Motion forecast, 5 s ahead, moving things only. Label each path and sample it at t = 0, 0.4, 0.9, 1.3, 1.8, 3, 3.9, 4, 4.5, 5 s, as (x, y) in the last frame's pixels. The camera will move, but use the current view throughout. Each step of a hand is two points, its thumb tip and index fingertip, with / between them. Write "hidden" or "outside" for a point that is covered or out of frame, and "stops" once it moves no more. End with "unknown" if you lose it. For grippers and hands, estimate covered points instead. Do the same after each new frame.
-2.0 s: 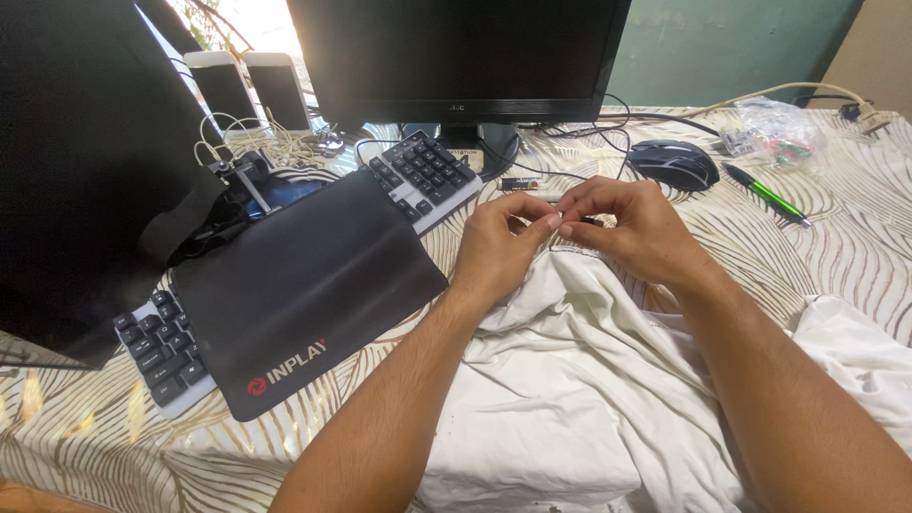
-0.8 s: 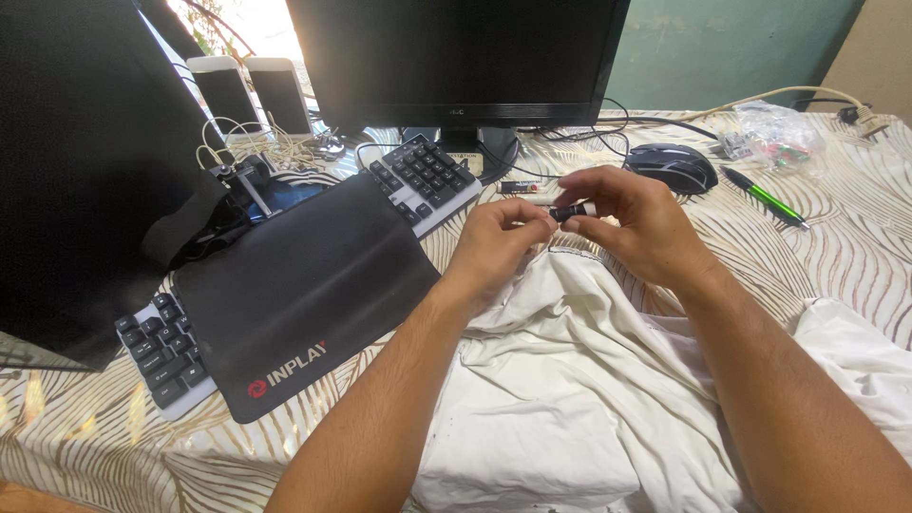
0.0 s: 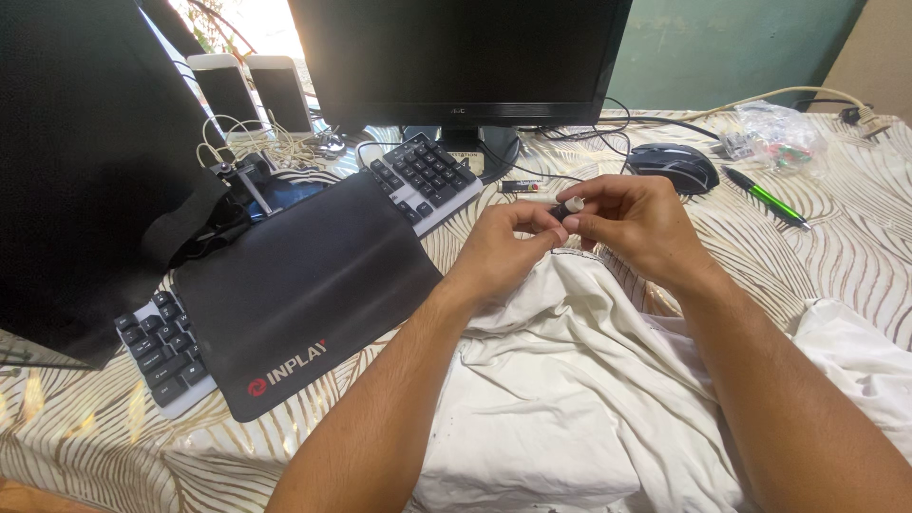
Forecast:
black thread spool: (566, 208) (514, 171) (498, 185) (511, 202) (529, 225) (516, 166) (505, 251) stops
left hand: (562, 236)/(560, 242) (520, 192)/(527, 195) (505, 204)/(510, 206) (547, 217)/(545, 222) (508, 206)/(510, 207) (513, 190)/(518, 191) (516, 223)/(511, 228) (523, 211)/(519, 214) (551, 213)/(552, 212) (536, 206)/(536, 207)
right hand: (571, 224)/(560, 204) (584, 217)/(577, 212) (631, 200)/(620, 205) (622, 196)/(624, 203) (572, 226)/(567, 213) (543, 207)/(537, 209) (596, 171)/(588, 178) (589, 171)/(583, 180) (568, 198)/(560, 208) (569, 197)/(566, 207)

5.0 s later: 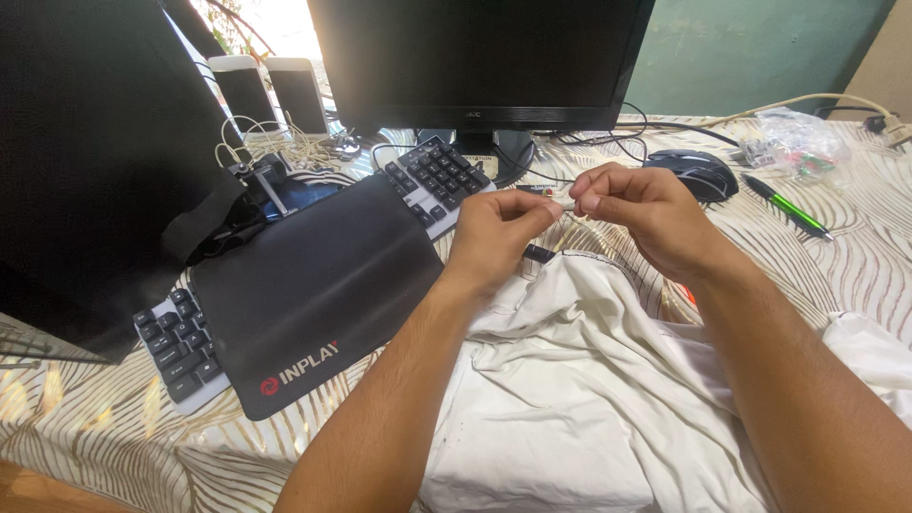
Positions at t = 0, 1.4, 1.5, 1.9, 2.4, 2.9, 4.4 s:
left hand: (556, 211)/(556, 212) (536, 197)/(542, 199) (539, 197)/(543, 199) (557, 209)/(557, 213) (535, 196)/(543, 197) (531, 190)/(539, 192) (564, 209)/(564, 210)
right hand: (590, 204)/(587, 214) (633, 177)/(635, 173) (614, 186)/(615, 188) (567, 198)/(555, 207) (551, 239)/(549, 225) (553, 227)/(553, 218) (578, 200)/(564, 206)

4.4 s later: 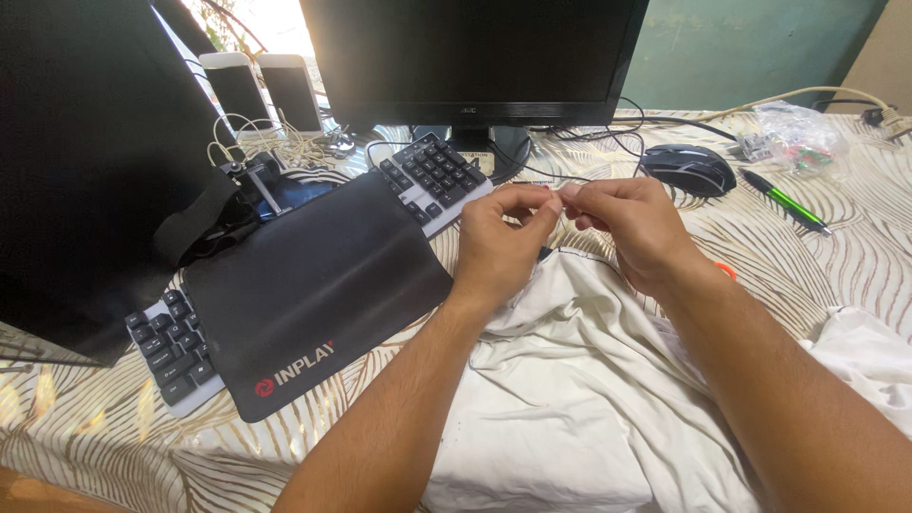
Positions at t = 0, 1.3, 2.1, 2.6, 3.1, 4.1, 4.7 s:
left hand: (559, 204)/(559, 206) (551, 200)/(552, 200) (562, 197)/(561, 189) (570, 201)/(569, 193) (577, 204)/(576, 196) stops
right hand: (573, 195)/(559, 201) (591, 185)/(589, 183) (597, 190)/(591, 191) (594, 194)/(590, 197) (592, 197)/(588, 198) stops

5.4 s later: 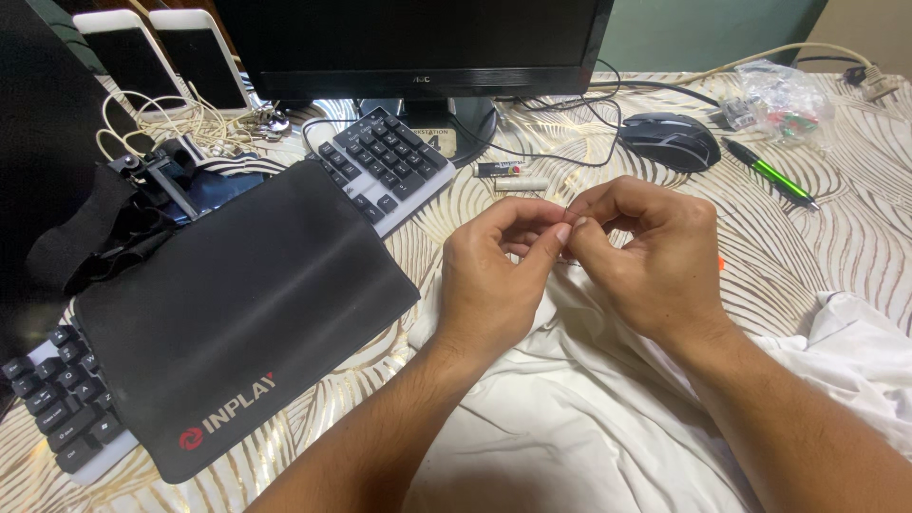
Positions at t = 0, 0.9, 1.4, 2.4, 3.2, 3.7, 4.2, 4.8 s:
left hand: (564, 230)/(563, 218) (563, 229)/(562, 216) (563, 229)/(565, 216) (558, 223)/(552, 199) (558, 226)/(560, 215) (554, 218)/(553, 215) (553, 221)/(550, 215) (551, 213)/(538, 202)
right hand: (578, 222)/(573, 221) (581, 221)/(575, 218) (581, 221)/(575, 222) (595, 215)/(580, 217) (582, 225)/(580, 221) (571, 222)/(571, 217) (572, 216)/(578, 219) (584, 201)/(588, 202)

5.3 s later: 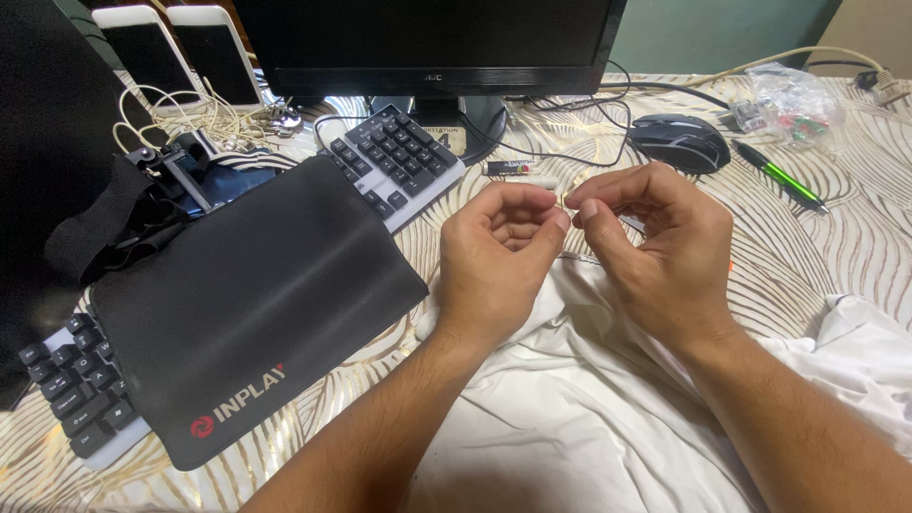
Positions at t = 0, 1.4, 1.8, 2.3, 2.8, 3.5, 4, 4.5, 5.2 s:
left hand: (566, 216)/(554, 201) (569, 219)/(562, 204) (568, 218)/(564, 204) (566, 217)/(562, 202) (568, 219)/(564, 203) (559, 214)/(554, 202) (568, 218)/(570, 212) (560, 217)/(562, 225) (561, 225)/(561, 224)
right hand: (585, 204)/(587, 198) (582, 206)/(584, 200) (581, 204)/(584, 198) (583, 207)/(586, 197) (582, 205)/(584, 197) (588, 204)/(586, 196) (585, 210)/(581, 201) (576, 223)/(580, 221) (570, 223)/(576, 219)

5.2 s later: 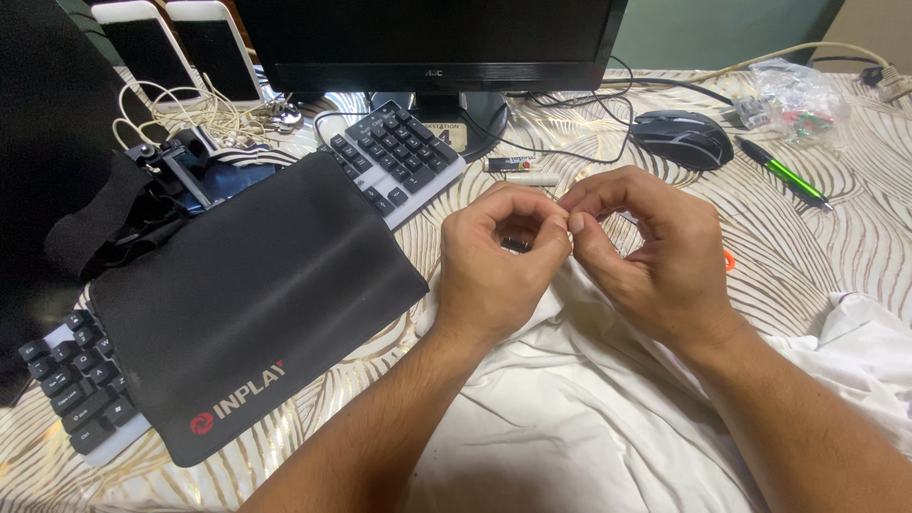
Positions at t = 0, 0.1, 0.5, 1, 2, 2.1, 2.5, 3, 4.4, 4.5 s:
left hand: (562, 222)/(563, 221) (562, 222)/(560, 221) (548, 218)/(555, 210) (558, 219)/(553, 221) (555, 215)/(559, 203) (560, 214)/(550, 201) (573, 219)/(550, 188) stops
right hand: (572, 220)/(578, 216) (573, 223)/(578, 220) (580, 217)/(581, 215) (583, 218)/(584, 216) (596, 196)/(594, 189) (599, 194)/(598, 192) (592, 202)/(597, 201) stops

